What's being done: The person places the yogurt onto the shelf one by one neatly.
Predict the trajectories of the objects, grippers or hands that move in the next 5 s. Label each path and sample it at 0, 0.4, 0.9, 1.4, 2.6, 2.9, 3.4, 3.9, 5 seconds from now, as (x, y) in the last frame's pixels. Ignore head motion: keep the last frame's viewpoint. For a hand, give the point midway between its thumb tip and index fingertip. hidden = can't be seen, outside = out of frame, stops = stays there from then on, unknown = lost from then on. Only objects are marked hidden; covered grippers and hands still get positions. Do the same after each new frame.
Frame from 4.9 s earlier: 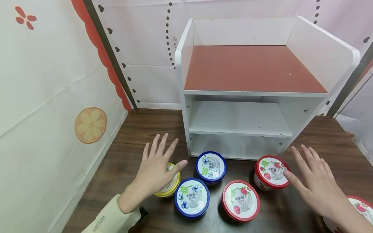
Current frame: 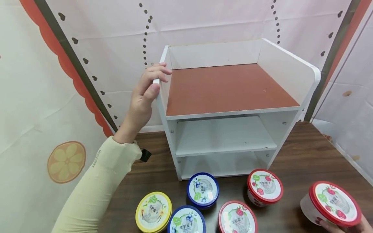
red-lidded strawberry yogurt tub: hidden (323, 194) (317, 189) (311, 184) (273, 172) (266, 170) (254, 164) (254, 158) (247, 140)

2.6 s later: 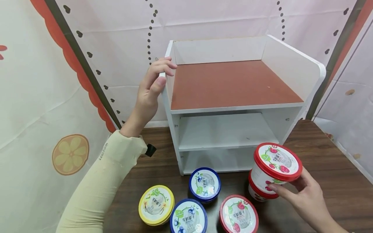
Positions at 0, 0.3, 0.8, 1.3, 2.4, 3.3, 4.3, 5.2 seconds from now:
red-lidded strawberry yogurt tub: (276, 168) (268, 165) (257, 160) (257, 154) (251, 135) (241, 121) (235, 91) (214, 88)
right hand: (267, 171) (261, 168) (250, 163) (249, 158) (244, 141) (234, 127) (226, 99) (210, 93)

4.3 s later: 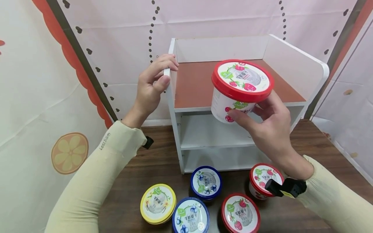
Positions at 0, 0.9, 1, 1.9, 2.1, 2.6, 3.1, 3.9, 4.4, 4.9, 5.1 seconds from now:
red-lidded strawberry yogurt tub: (240, 91) (219, 87) (218, 87) (213, 83) (212, 82) (209, 81) (205, 80) stops
right hand: (231, 98) (215, 92) (214, 92) (209, 90) (209, 89) (207, 86) (203, 86) (215, 88) (223, 92) (233, 97) (237, 100)

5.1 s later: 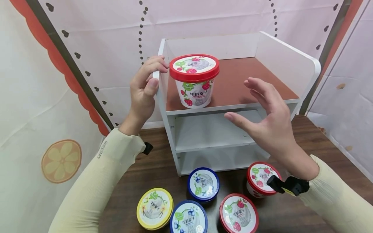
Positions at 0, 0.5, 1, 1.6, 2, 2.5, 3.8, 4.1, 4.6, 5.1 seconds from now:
right hand: (228, 100) (236, 113) (248, 122) (253, 136) (253, 146) (256, 152) (260, 162) (259, 166) (256, 174) (258, 178)

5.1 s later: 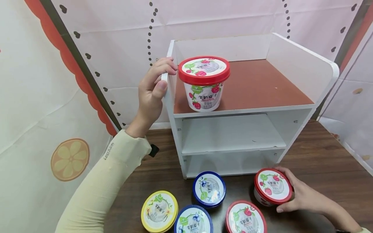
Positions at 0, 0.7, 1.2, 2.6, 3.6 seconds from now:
red-lidded strawberry yogurt tub: (272, 188) (271, 188) (272, 187) (279, 174) (281, 165)
right hand: (267, 184) (267, 184) (267, 185) (276, 174) (278, 168)

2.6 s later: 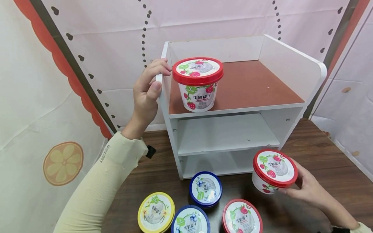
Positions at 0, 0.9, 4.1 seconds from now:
red-lidded strawberry yogurt tub: (273, 172) (275, 163) hidden

